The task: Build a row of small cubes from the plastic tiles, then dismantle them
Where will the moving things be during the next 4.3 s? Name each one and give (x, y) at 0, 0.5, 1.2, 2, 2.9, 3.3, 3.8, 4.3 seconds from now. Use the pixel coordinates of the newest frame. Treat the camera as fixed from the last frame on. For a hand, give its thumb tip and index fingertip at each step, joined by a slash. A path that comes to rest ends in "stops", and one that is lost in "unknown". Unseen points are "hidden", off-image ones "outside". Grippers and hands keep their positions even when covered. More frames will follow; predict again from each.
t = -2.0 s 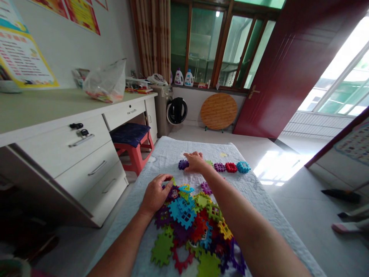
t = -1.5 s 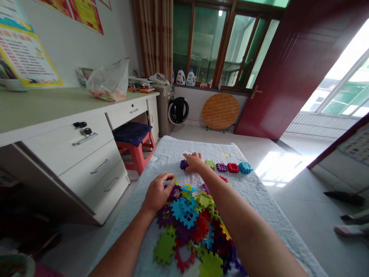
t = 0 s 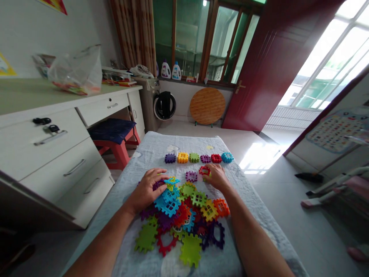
red frame tile: (204, 171) (217, 156) stops
light blue window tile: (172, 182) (172, 182) (169, 184) (163, 171) (162, 180) (162, 186) (171, 191) (168, 183)
left hand: (165, 185)/(169, 179) (165, 185)/(169, 184) (162, 185)/(170, 180) (159, 174)/(160, 170) (157, 175)/(160, 172) (170, 188)/(169, 181) (172, 200)/(171, 198) (163, 177)/(164, 181)
right hand: (204, 175)/(204, 168) (219, 162)/(216, 152) (219, 161)/(215, 151) (209, 177)/(205, 167) (208, 176)/(206, 173) stops

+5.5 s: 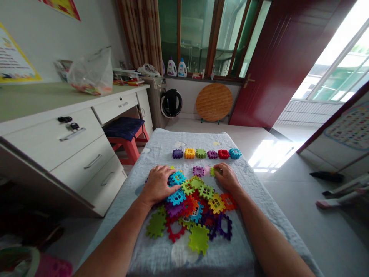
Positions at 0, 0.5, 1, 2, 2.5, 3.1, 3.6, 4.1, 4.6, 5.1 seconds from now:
light blue window tile: (177, 178) (175, 178) (176, 179) (199, 181) (199, 179) (197, 176) (195, 173) (237, 147) (234, 152) (234, 152)
left hand: (179, 186)/(177, 173) (172, 185)/(174, 171) (176, 184)/(174, 174) (199, 190)/(201, 175) (197, 186)/(200, 163) (196, 183)/(198, 168) (195, 179)/(193, 165) (164, 160)/(161, 153) (167, 162)/(166, 157) (167, 163)/(166, 157)
right hand: (216, 172)/(213, 169) (216, 172)/(213, 169) (216, 172)/(213, 170) (206, 183)/(203, 168) (205, 189)/(198, 172) (199, 185)/(194, 170) (195, 182)/(190, 167) (237, 152)/(235, 143) (239, 157)/(234, 148) (239, 156)/(232, 147)

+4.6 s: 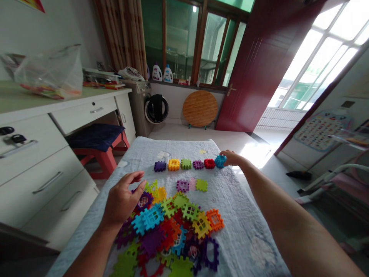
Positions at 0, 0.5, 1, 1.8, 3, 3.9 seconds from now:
purple lattice tile: (183, 185) (183, 185) (183, 185) (183, 185) (197, 163) (198, 164)
left hand: (145, 181)/(144, 174) (145, 181)/(144, 174) (145, 182)/(144, 175) (140, 187)/(143, 181) stops
right hand: (225, 166)/(220, 156) (225, 165)/(218, 156) (220, 168)/(215, 155) (212, 182)/(208, 169) (202, 167)/(197, 157) (201, 189)/(199, 180)

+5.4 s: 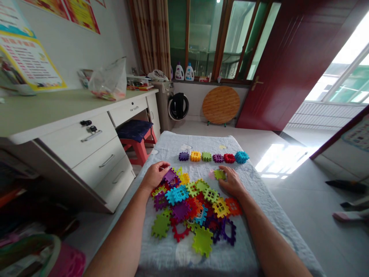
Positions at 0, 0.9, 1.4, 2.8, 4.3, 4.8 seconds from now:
left hand: (170, 168)/(170, 166) (179, 182)/(179, 170) (178, 180)/(184, 171) (183, 184)/(183, 177) (170, 185)/(183, 169) (177, 186)/(187, 178)

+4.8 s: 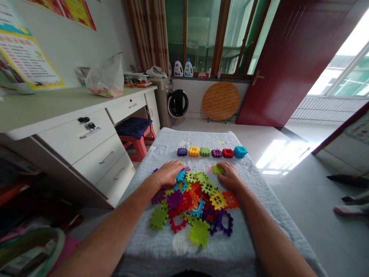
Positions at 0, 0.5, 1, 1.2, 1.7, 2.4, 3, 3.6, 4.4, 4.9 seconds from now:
solid lime green tile: (218, 169) (219, 170) (219, 179) stops
light blue patterned tile: (181, 175) (197, 163) (213, 169) (210, 170) (209, 170) (211, 164) (240, 149) stops
left hand: (175, 180)/(185, 173) (195, 171)/(200, 158) (211, 178)/(214, 163) (206, 174)/(210, 157) (164, 167)/(164, 164) (160, 166)/(159, 164) (159, 166)/(158, 164) (159, 166)/(158, 165) (161, 168)/(161, 166) (163, 169)/(162, 167)
right hand: (220, 175)/(216, 166) (221, 176)/(216, 165) (226, 175)/(221, 172) (216, 174)/(213, 163) (210, 176)/(210, 163) (214, 172)/(209, 155) (245, 153)/(240, 138) (245, 153)/(238, 138) (204, 178)/(200, 171) (212, 175)/(207, 172)

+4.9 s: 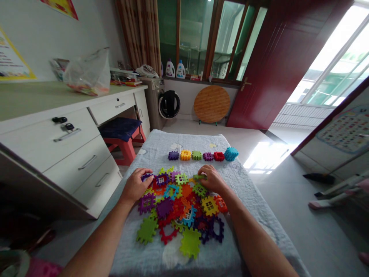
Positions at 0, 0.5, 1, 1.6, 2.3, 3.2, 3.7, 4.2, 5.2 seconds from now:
lime green window tile: (199, 189) (201, 188) (206, 175) (205, 171) (203, 172) (204, 173) (202, 170) (201, 168) (195, 153)
right hand: (204, 179)/(199, 176) (209, 185)/(200, 172) (209, 184)/(199, 173) (207, 176)/(204, 165) (207, 179)/(200, 166) (206, 178)/(202, 165) (202, 175)/(199, 162) (201, 174)/(199, 159) (198, 159)/(195, 144)

